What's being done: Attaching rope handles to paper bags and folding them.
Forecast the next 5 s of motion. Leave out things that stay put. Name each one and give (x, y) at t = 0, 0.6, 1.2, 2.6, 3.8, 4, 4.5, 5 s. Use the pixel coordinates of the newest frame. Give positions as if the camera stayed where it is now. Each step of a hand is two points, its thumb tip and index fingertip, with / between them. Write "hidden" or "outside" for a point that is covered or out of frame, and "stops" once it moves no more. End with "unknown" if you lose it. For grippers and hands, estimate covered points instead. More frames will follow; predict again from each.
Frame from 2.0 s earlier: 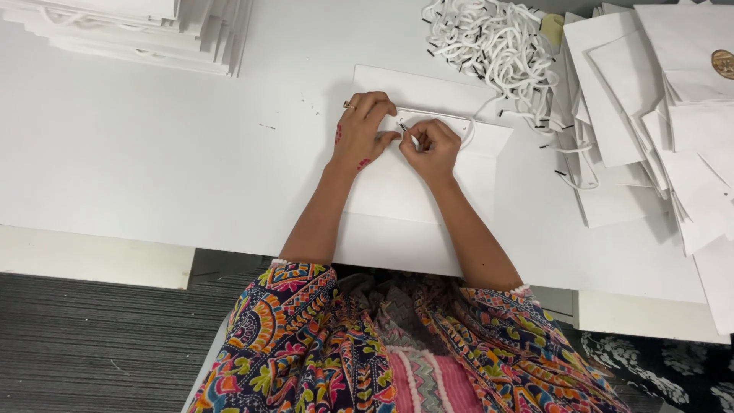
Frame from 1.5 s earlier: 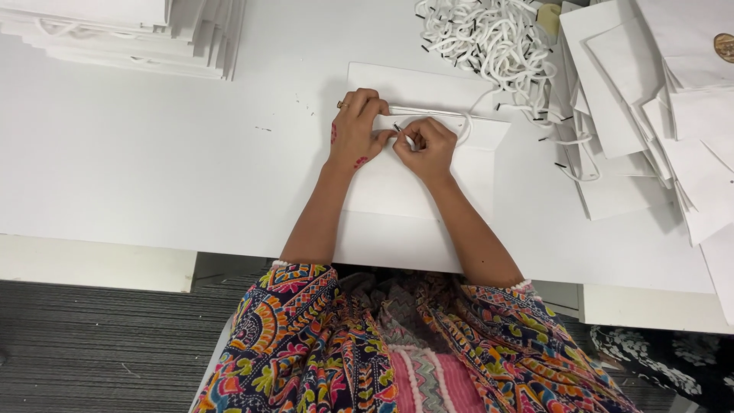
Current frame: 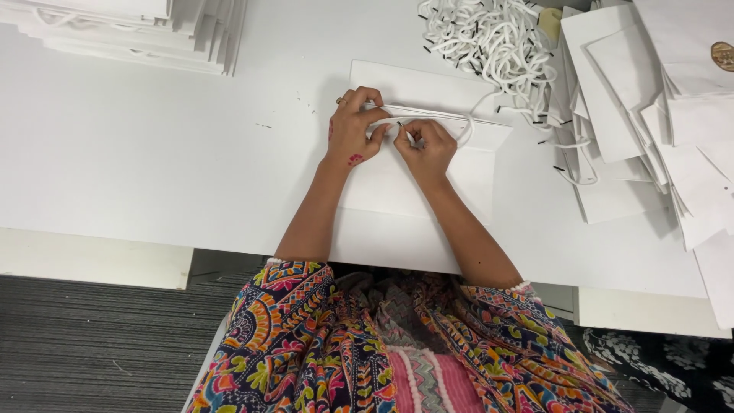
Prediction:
white paper bag with round logo: (420, 147) (420, 147) (420, 145) (425, 133) (409, 121) (405, 117) (401, 116) (397, 142)
white rope handle with black tips: (430, 117) (431, 119) (409, 122) (449, 130) (420, 123) (418, 126) (464, 107) (447, 95)
left hand: (387, 127)/(387, 120) (387, 128)/(388, 121) (388, 129)/(389, 121) (393, 128)/(395, 130) (382, 111)/(380, 115) (375, 105)/(373, 111) (369, 102)/(367, 109) (358, 108)/(357, 111)
right hand: (403, 126)/(409, 129) (399, 126)/(405, 130) (398, 122)/(405, 112) (406, 128)/(411, 128) (383, 138)/(389, 138) (392, 142)/(400, 147) (542, 99)/(530, 122) (511, 98)/(508, 80)

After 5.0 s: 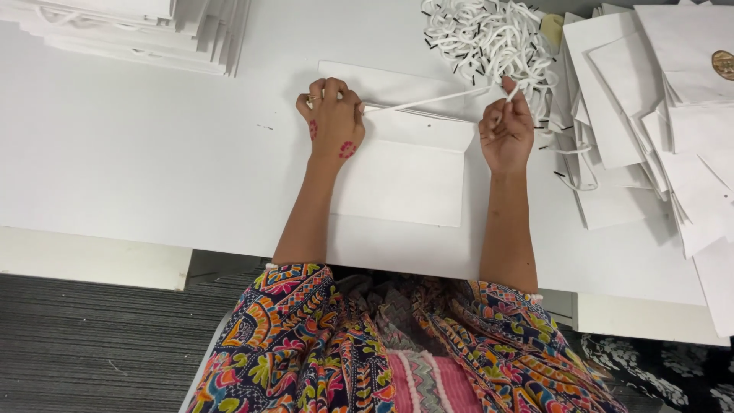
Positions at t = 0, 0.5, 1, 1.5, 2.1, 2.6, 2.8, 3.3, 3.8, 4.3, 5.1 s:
white paper bag with round logo: (398, 143) (401, 144) (397, 145) (400, 140) (399, 139) (401, 126) (402, 124) (396, 125) stops
white rope handle with black tips: (447, 98) (433, 102) (443, 106) (427, 161) (437, 153) (434, 133) (440, 137) (436, 154) (432, 158) (435, 127) (437, 147)
left hand: (359, 110)/(358, 112) (406, 139)/(386, 106) (429, 139)/(417, 106) (410, 138)/(424, 109) (428, 136)/(423, 108) (420, 120)/(421, 118) (423, 120)/(421, 119) (420, 119)/(421, 116) (419, 120)/(422, 117) (426, 126)/(422, 119) (426, 130)/(417, 129)
right hand: (510, 102)/(508, 84) (467, 105)/(457, 106) (460, 137)/(456, 129) (455, 179)/(441, 178) (452, 139)/(449, 128) (456, 133)/(450, 118) (455, 125)/(447, 117) (443, 135)/(437, 143) (437, 137)/(432, 142) (437, 121)/(453, 123) (439, 123)/(436, 118)

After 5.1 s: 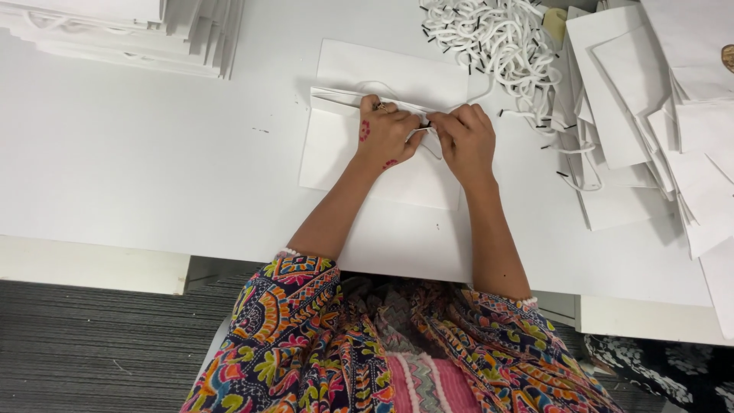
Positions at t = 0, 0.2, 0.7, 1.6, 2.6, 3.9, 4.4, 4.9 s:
white paper bag with round logo: (388, 124) (388, 121) (391, 121) (384, 121) (388, 116) (418, 97) (399, 138) (263, 19)
white rope handle with black tips: (434, 147) (432, 147) (430, 139) (424, 132) (410, 159) (431, 150) (447, 179) hidden
left hand: (422, 129)/(414, 129) (422, 131)/(414, 130) (422, 132)/(414, 131) (418, 122)/(411, 124) (385, 104)/(378, 107) (362, 83)/(344, 67) (337, 96)/(320, 86) (209, 60)/(200, 52)
right hand: (436, 123)/(432, 117) (438, 127)/(428, 121) (434, 125)/(433, 124) (432, 138)/(437, 133) (433, 138)/(440, 129) (479, 110)/(489, 87) (472, 120)/(468, 104) (497, 96)/(470, 99)

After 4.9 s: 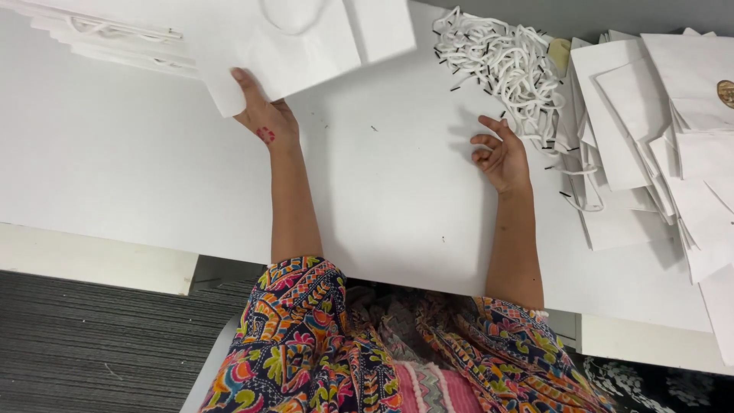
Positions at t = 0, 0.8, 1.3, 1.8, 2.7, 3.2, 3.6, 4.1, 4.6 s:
white paper bag with round logo: (292, 34) (24, 6) outside outside outside outside outside outside outside
left hand: (237, 68)/(228, 61) (102, 42)/(37, 49) (171, 12)/(103, 12) outside (406, 111)/(383, 75) outside/(52, 3) outside outside outside/(67, 13)
right hand: (507, 118)/(481, 120) (481, 126)/(473, 123) (476, 132)/(472, 124) (475, 137)/(473, 127) (486, 131)/(484, 124) stops

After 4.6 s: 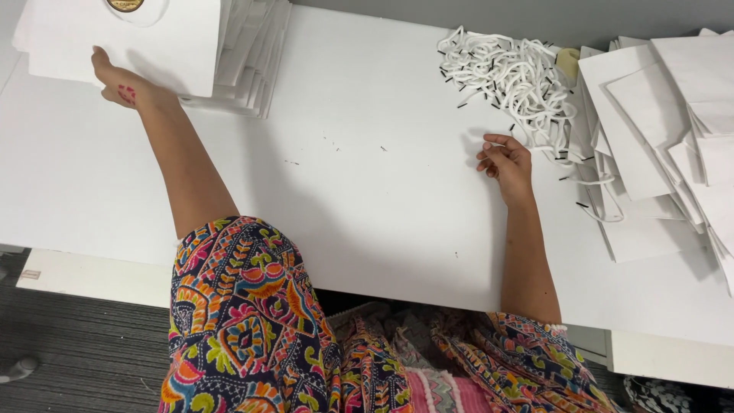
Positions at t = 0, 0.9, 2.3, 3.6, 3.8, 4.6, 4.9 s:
white paper bag with round logo: (124, 39) (115, 7) (130, 21) (124, 10) outside stops
left hand: (96, 46)/(107, 74) outside (146, 49)/(136, 69) (108, 34)/(88, 82) (125, 39)/(93, 80) (493, 195)/(493, 166) (494, 195)/(495, 169)
right hand: (485, 144)/(484, 139) (487, 145)/(486, 139) (490, 142)/(487, 137) (488, 141)/(487, 136) (491, 143)/(490, 137) (701, 119)/(718, 110) (688, 138)/(729, 129)

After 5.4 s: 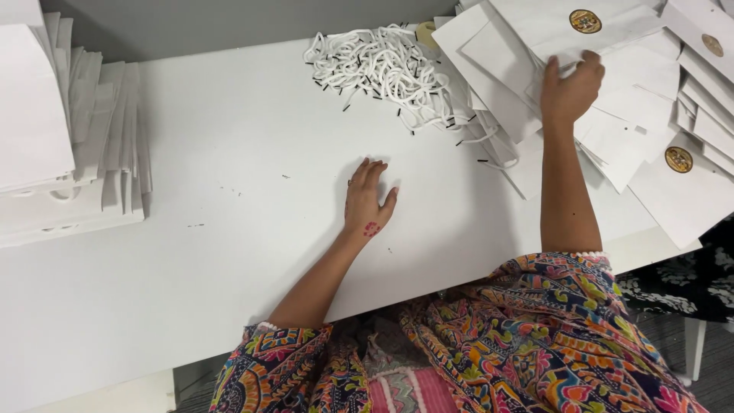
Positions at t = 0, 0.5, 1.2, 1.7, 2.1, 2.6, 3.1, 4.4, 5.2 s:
white paper bag with round logo: (579, 29) (569, 26) (370, 225) (358, 221) (353, 223) (348, 215) (345, 214) (346, 212) (336, 212)
white rope handle with black tips: hidden hidden hidden hidden (416, 106) (421, 158) (379, 224) (376, 233) (371, 229)
left hand: (394, 189)/(384, 165) (390, 181)/(380, 159) (283, 155)/(289, 155) (317, 223)/(307, 190) (317, 220)/(306, 193) (321, 201)/(313, 185) (322, 197)/(315, 181) (320, 182)/(318, 177) (321, 189)/(318, 180)
right hand: (558, 61)/(576, 54) (566, 61)/(582, 60) (410, 165)/(403, 164) (396, 129)/(398, 125) (383, 113)/(389, 113) (413, 121)/(409, 118) (339, 184)/(338, 177) (333, 183)/(333, 181) (330, 184)/(332, 179)

